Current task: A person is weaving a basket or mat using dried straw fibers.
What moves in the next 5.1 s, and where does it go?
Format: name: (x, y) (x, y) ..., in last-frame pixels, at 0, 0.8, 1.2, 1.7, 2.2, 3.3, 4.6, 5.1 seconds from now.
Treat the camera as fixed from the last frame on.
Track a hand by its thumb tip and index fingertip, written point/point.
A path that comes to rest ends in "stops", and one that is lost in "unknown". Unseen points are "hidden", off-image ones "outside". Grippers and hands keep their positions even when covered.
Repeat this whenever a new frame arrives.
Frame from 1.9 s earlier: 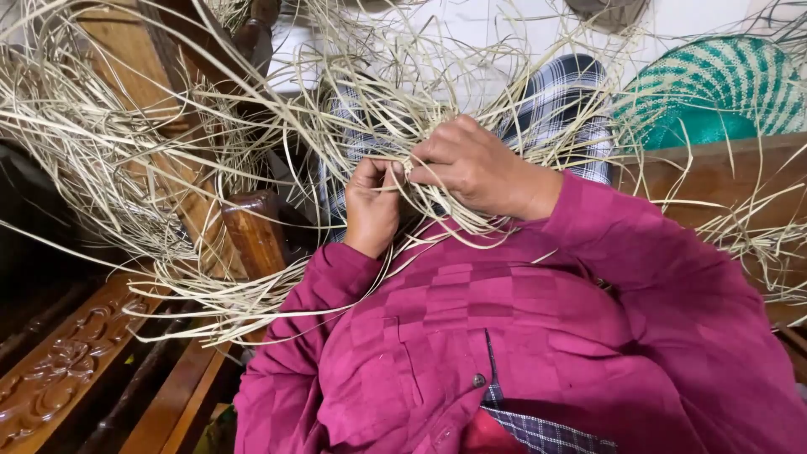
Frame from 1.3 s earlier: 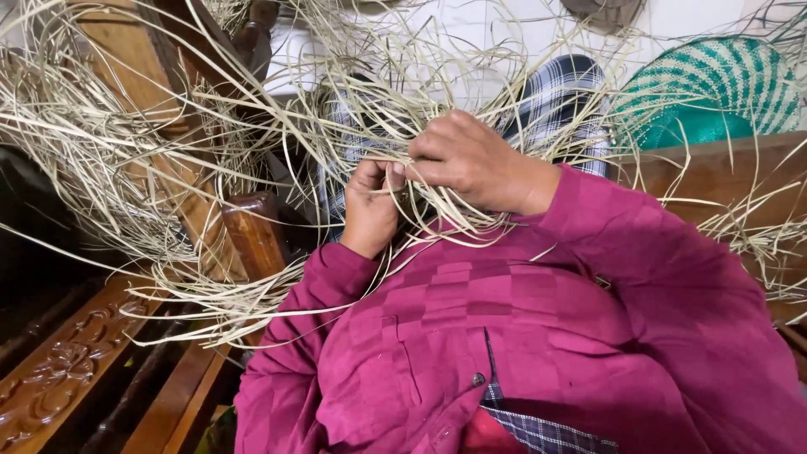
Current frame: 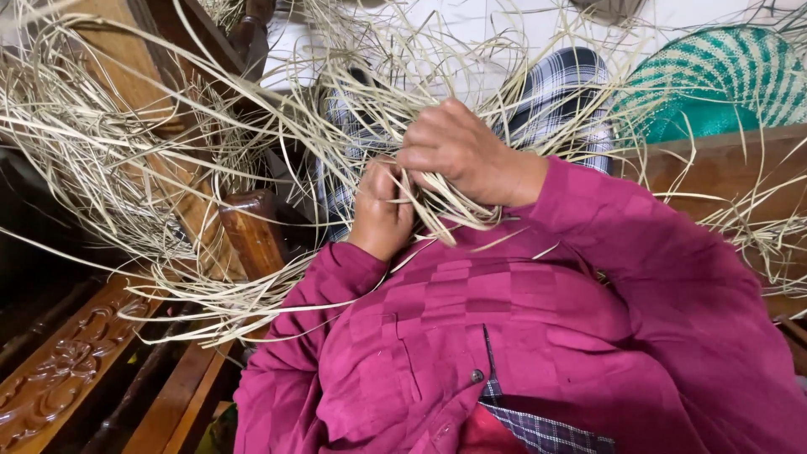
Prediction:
left hand: (409, 176)/(404, 181) (412, 173)/(409, 173) (411, 165)/(408, 169) (405, 159)/(404, 163) (409, 162)/(407, 167) (407, 169)/(402, 164) (409, 166)/(409, 158) (414, 166)/(412, 168)
right hand: (399, 173)/(399, 161) (407, 165)/(413, 157) (415, 150)/(415, 153) (417, 175)/(407, 166) (413, 167)/(416, 163) (403, 159)/(400, 152) (414, 166)/(417, 164) (429, 158)/(408, 154)

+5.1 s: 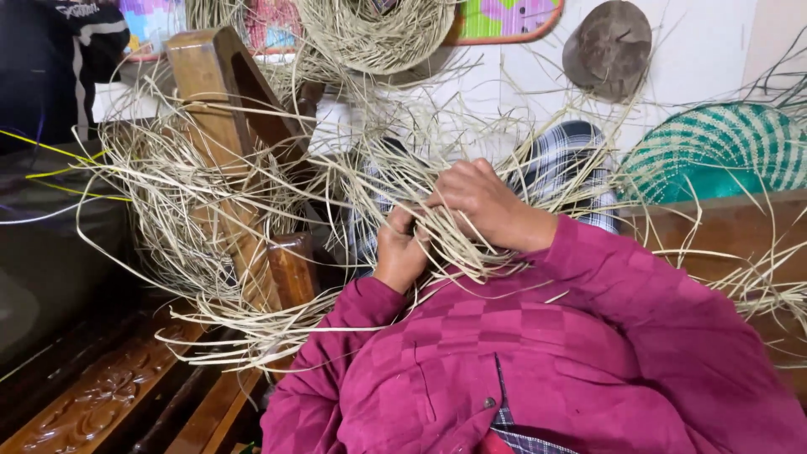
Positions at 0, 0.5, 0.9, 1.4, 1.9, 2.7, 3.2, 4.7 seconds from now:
right hand: (445, 207)/(427, 204) (462, 202)/(417, 209) (454, 205)/(439, 209) (448, 216)/(431, 218) (445, 212)/(431, 201) (453, 227)/(434, 214) (438, 215)/(435, 215) (438, 209)/(425, 205)

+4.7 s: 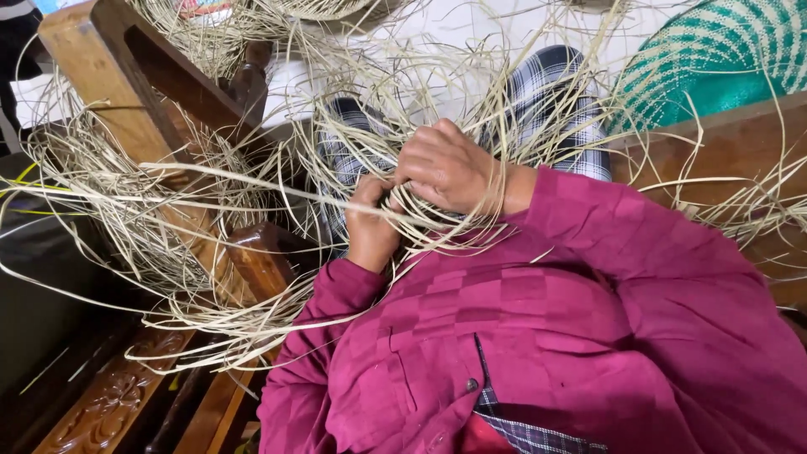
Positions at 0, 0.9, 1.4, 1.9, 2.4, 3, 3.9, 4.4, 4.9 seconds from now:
partly woven straw piece with long loose strands: (401, 179) (400, 177) (400, 177) (408, 169) (410, 178) (411, 178) (385, 162) (348, 144) (356, 134)
left hand: (397, 192)/(396, 190) (404, 191)/(396, 188) (401, 193)/(395, 189) (403, 174)/(400, 174) (411, 184)/(409, 181) (420, 181)/(412, 187) (402, 161)/(386, 165) (322, 144)/(316, 155) (333, 146)/(331, 152)
right hand: (404, 176)/(387, 175) (392, 177)/(396, 175) (387, 175)/(396, 171) (415, 191)/(417, 181) (397, 175)/(416, 173) (406, 179)/(425, 172) (391, 204)/(389, 175) (497, 236)/(465, 199) unknown

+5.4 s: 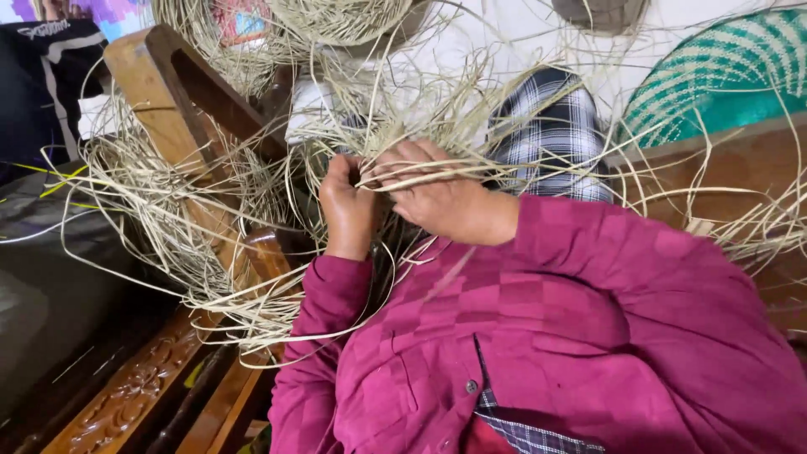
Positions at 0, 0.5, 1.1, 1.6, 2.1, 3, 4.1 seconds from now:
partly woven straw piece with long loose strands: (382, 149) (388, 157) (386, 158) (386, 152) (385, 169) (387, 178) (409, 169)
left hand: (372, 168)/(371, 170) (334, 152)/(336, 159) (60, 278)/(45, 248) (383, 163)/(367, 165) (374, 171)/(371, 177) (394, 174)/(394, 187) (425, 175)/(421, 176)
right hand: (388, 209)/(371, 175) (423, 190)/(399, 164) (418, 196)/(405, 186) (407, 205)/(401, 194) (400, 188)/(384, 176) (394, 176)/(373, 171) (345, 283)/(352, 277)

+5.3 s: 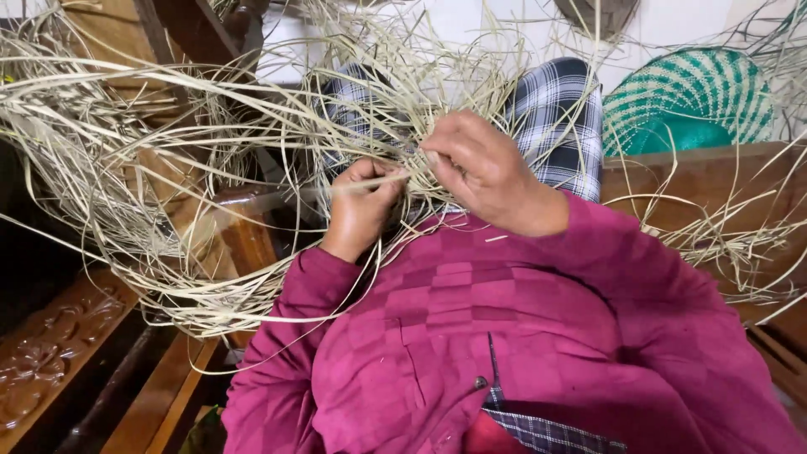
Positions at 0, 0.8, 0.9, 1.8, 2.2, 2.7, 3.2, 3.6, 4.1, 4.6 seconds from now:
partly woven straw piece with long loose strands: (422, 154) (422, 141) (418, 140) (417, 147) (419, 151) (435, 155) (428, 157) (425, 153) (425, 155) (444, 161)
left hand: (410, 172)/(402, 179) (399, 175)/(399, 174) (392, 169)/(391, 172) (387, 162)/(391, 181) (407, 177)/(407, 176) (435, 206)/(435, 176) (418, 175)/(414, 169) (428, 182)/(421, 179) (425, 178)/(421, 175) (459, 251)/(464, 197)
right hand: (431, 159)/(421, 150) (374, 261)/(366, 250) (394, 235)/(383, 225) (421, 160)/(422, 165) (425, 151)/(406, 147) (447, 128)/(438, 124) (444, 144)/(438, 141) (436, 179)/(435, 173) (439, 181)/(438, 181) (470, 180)/(469, 175)

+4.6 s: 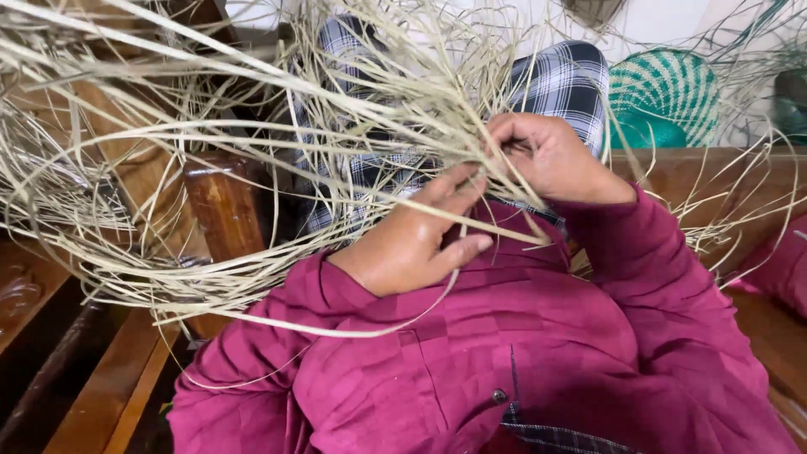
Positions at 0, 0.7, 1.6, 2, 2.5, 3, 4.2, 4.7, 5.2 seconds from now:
partly woven straw piece with long loose strands: (467, 139) (451, 139) (468, 141) (460, 133) (451, 129) (451, 139) (424, 131) (400, 118) (388, 129)
left hand: (483, 240)/(490, 181) (506, 278)/(496, 195) (509, 271)/(478, 246) (472, 232)/(465, 235) (465, 201)/(478, 174) (460, 171)/(438, 168) (308, 406)/(338, 394) (494, 357)/(492, 321) (385, 155)/(381, 146)
right hand: (488, 162)/(486, 156) (506, 149)/(498, 131) (518, 146)/(504, 114) (506, 158)/(500, 116) (500, 152)/(504, 143) (488, 152)/(490, 147) (462, 150)/(467, 139) (426, 136)/(435, 127) (402, 144)/(402, 142)

